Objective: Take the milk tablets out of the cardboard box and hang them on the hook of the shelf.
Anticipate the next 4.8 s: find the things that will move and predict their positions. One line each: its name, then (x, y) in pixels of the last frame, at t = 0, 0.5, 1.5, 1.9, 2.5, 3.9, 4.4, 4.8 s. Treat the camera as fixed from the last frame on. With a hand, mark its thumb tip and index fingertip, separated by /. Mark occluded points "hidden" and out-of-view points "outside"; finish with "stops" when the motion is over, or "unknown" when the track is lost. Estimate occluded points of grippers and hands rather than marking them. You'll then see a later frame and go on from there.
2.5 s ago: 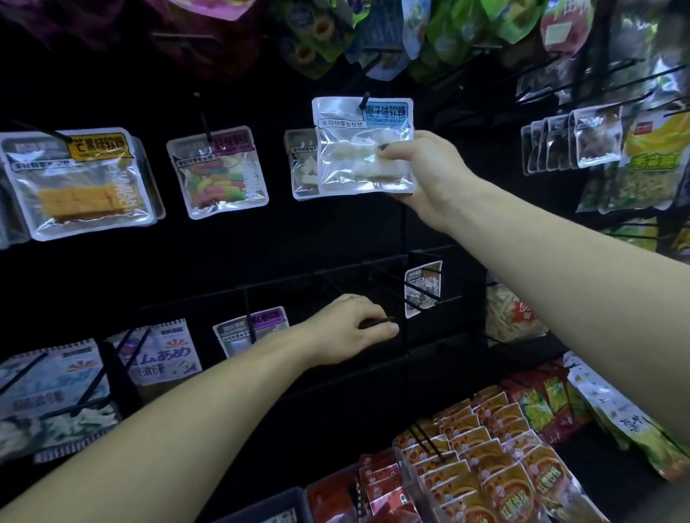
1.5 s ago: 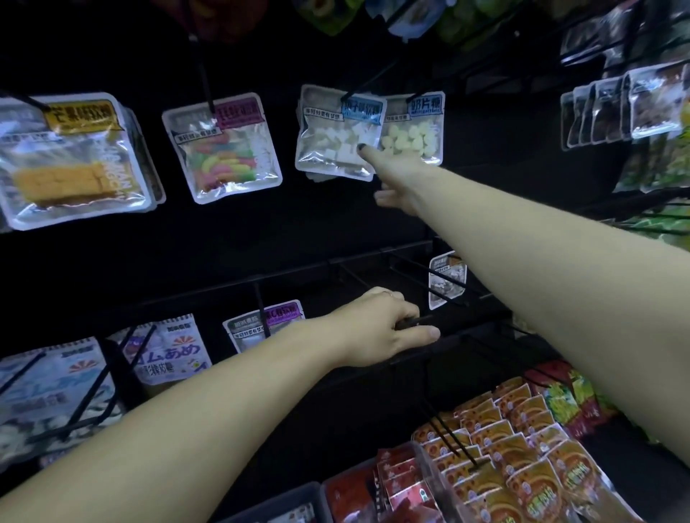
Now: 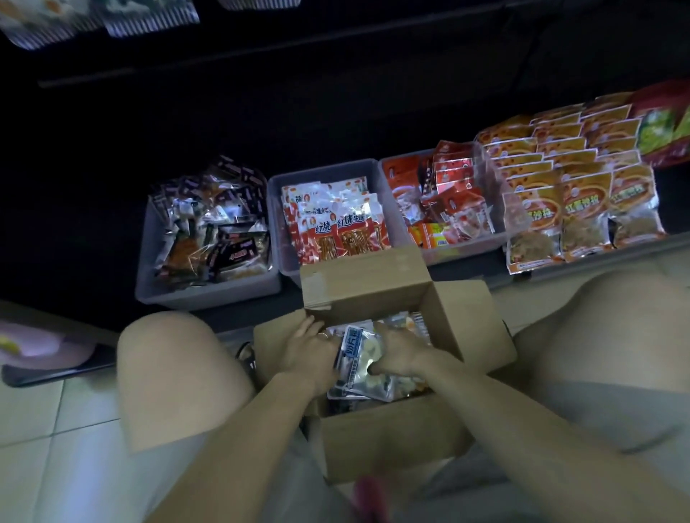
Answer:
milk tablet pouch with blue label: (364, 363) (359, 370) (523, 173) outside hidden hidden hidden hidden
milk tablet pouch with blue label: hidden hidden (436, 170) outside outside outside outside hidden
left hand: (341, 357)/(339, 331) (337, 365)/(338, 336) (451, 95)/(416, 139) outside outside outside outside unknown
right hand: (368, 371)/(375, 320) (368, 364)/(364, 329) (516, 190)/(510, 160) outside unknown

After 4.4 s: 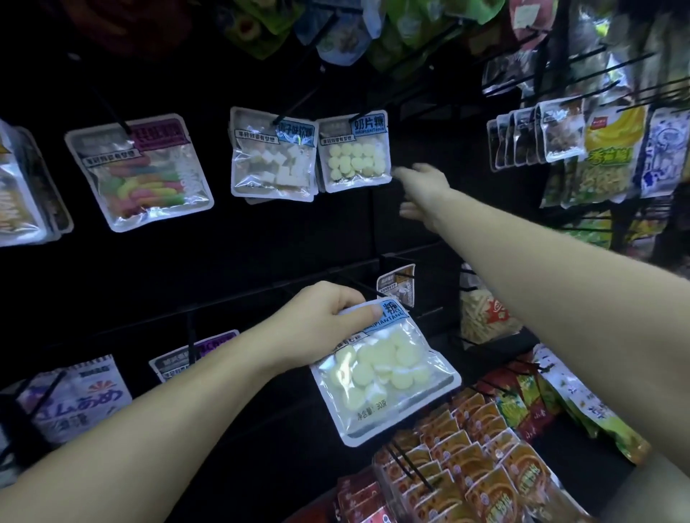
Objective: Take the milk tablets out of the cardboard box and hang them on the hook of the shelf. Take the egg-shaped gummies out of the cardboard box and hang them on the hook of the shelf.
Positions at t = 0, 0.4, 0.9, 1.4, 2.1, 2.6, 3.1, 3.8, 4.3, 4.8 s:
milk tablet pouch with blue label: (383, 371) (381, 294) (451, 128) (435, 109) (365, 147) (354, 155) (354, 155) hidden hidden hidden
left hand: (380, 308)/(347, 336) (375, 225)/(349, 264) (372, 310)/(367, 299) (366, 347)/(358, 379) (371, 350)/(352, 377) (374, 354)/(350, 371) outside/(296, 472) outside outside outside
right hand: (392, 169)/(413, 167) (402, 265)/(383, 278) (468, 133)/(468, 124) (454, 119)/(451, 110) (380, 150)/(386, 152) (381, 177)/(400, 188) (312, 457)/(313, 428) outside outside outside

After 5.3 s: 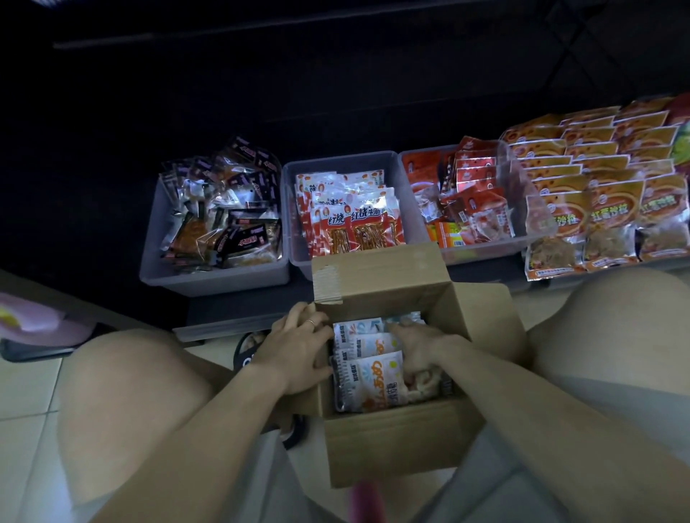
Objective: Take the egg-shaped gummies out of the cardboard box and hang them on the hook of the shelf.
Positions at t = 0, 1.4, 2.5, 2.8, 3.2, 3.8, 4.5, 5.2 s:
orange-lettered bag of egg gummies: (392, 380) (141, 135) outside outside outside outside outside outside
orange-lettered bag of egg gummies: hidden (48, 153) (7, 181) outside outside (44, 152) (17, 125) (17, 133)
left hand: (334, 365)/(335, 329) (68, 143)/(156, 152) outside/(8, 146) outside outside (28, 137)/(56, 147) outside/(28, 117) outside/(7, 127)
right hand: (406, 380)/(389, 332) (157, 131)/(161, 120) outside outside outside outside (56, 29)/(103, 81) (88, 131)/(84, 121)

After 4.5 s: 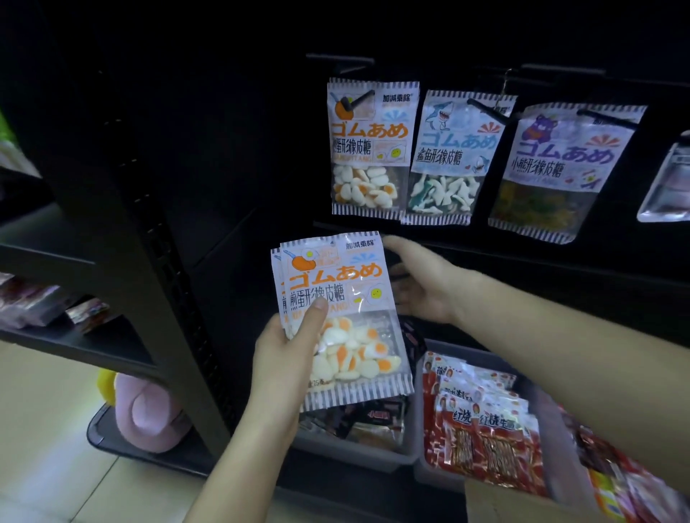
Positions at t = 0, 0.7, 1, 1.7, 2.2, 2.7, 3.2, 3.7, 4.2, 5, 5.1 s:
orange-lettered bag of egg gummies: (345, 320) (348, 330) (357, 313) (341, 202) (353, 183) (367, 153) (368, 153) (368, 153) hidden hidden hidden
orange-lettered bag of egg gummies: (280, 297) (276, 300) (283, 303) (319, 336) (320, 325) (324, 313) (325, 306) (339, 244) (344, 197) (366, 158) (365, 155)
left hand: (323, 298)/(325, 297) (316, 308)/(313, 304) (315, 306)/(316, 305) (293, 308)/(302, 313) (296, 303)/(303, 303) (300, 298)/(309, 299) (302, 292)/(309, 292) (313, 238)/(317, 230) (304, 200)/(304, 206) (339, 281)/(313, 253) (351, 287)/(330, 258)
right hand: (368, 242)/(366, 272) (376, 329)/(370, 317) (367, 304)/(374, 287) (361, 220)/(364, 198) (361, 200)/(369, 183) (369, 174)/(367, 168) (359, 247)/(356, 282) (356, 255)/(344, 239) (359, 210)/(350, 202) (365, 174)/(361, 178) (368, 168)/(367, 173)

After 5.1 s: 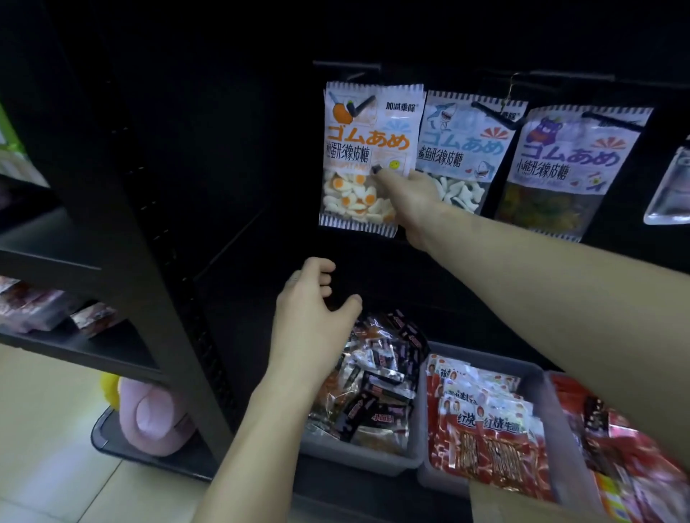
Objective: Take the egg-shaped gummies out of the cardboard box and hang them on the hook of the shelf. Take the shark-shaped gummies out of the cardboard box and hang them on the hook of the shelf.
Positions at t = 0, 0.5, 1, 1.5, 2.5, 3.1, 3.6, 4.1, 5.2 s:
light blue bag of shark gummies: hidden hidden hidden hidden hidden hidden hidden outside (519, 462)
light blue bag of shark gummies: hidden hidden hidden hidden hidden hidden hidden outside (479, 311)
light blue bag of shark gummies: hidden hidden hidden hidden hidden hidden hidden outside (412, 345)
left hand: (356, 292)/(334, 262) (437, 364)/(425, 331) outside outside outside outside outside outside/(536, 449) (440, 354)/(439, 354)
right hand: (371, 172)/(371, 177) (410, 249)/(429, 282) outside outside outside outside outside outside (514, 416)/(493, 392)

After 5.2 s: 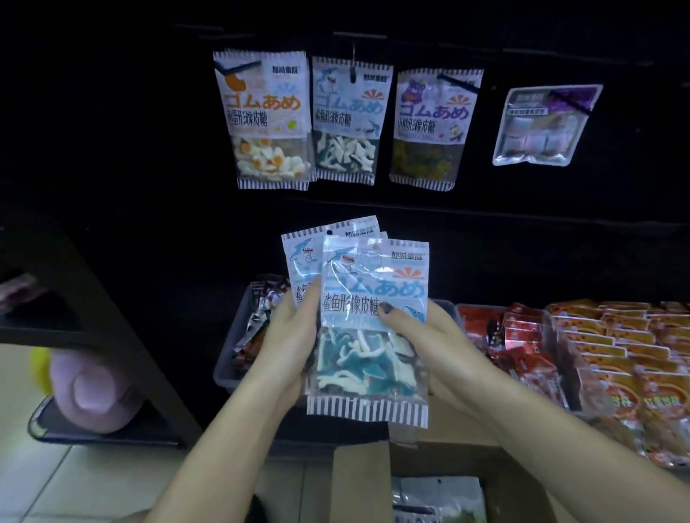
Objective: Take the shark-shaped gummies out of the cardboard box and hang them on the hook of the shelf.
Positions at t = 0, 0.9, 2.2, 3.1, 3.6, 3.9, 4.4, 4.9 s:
light blue bag of shark gummies: (372, 329) (338, 162) (347, 128) (350, 120) stops
light blue bag of shark gummies: (356, 236) (285, 280) (284, 271) (291, 266) (322, 267) (334, 243) (343, 174) (342, 165)
light blue bag of shark gummies: (306, 270) hidden hidden hidden (266, 242) (277, 278) (286, 279) (294, 280)
left hand: (326, 271)/(334, 278) (261, 249)/(264, 248) (267, 244)/(268, 248) (273, 236)/(274, 239) (286, 233)/(292, 242) (265, 237)/(272, 241) (260, 238)/(268, 245) (269, 240)/(274, 246)
right hand: (382, 308)/(371, 297) (349, 172)/(347, 157) (357, 126)/(359, 134) (317, 237)/(329, 262) (344, 275)/(347, 268) (360, 258)/(364, 246) (362, 200)/(364, 174) (362, 190)/(364, 164)

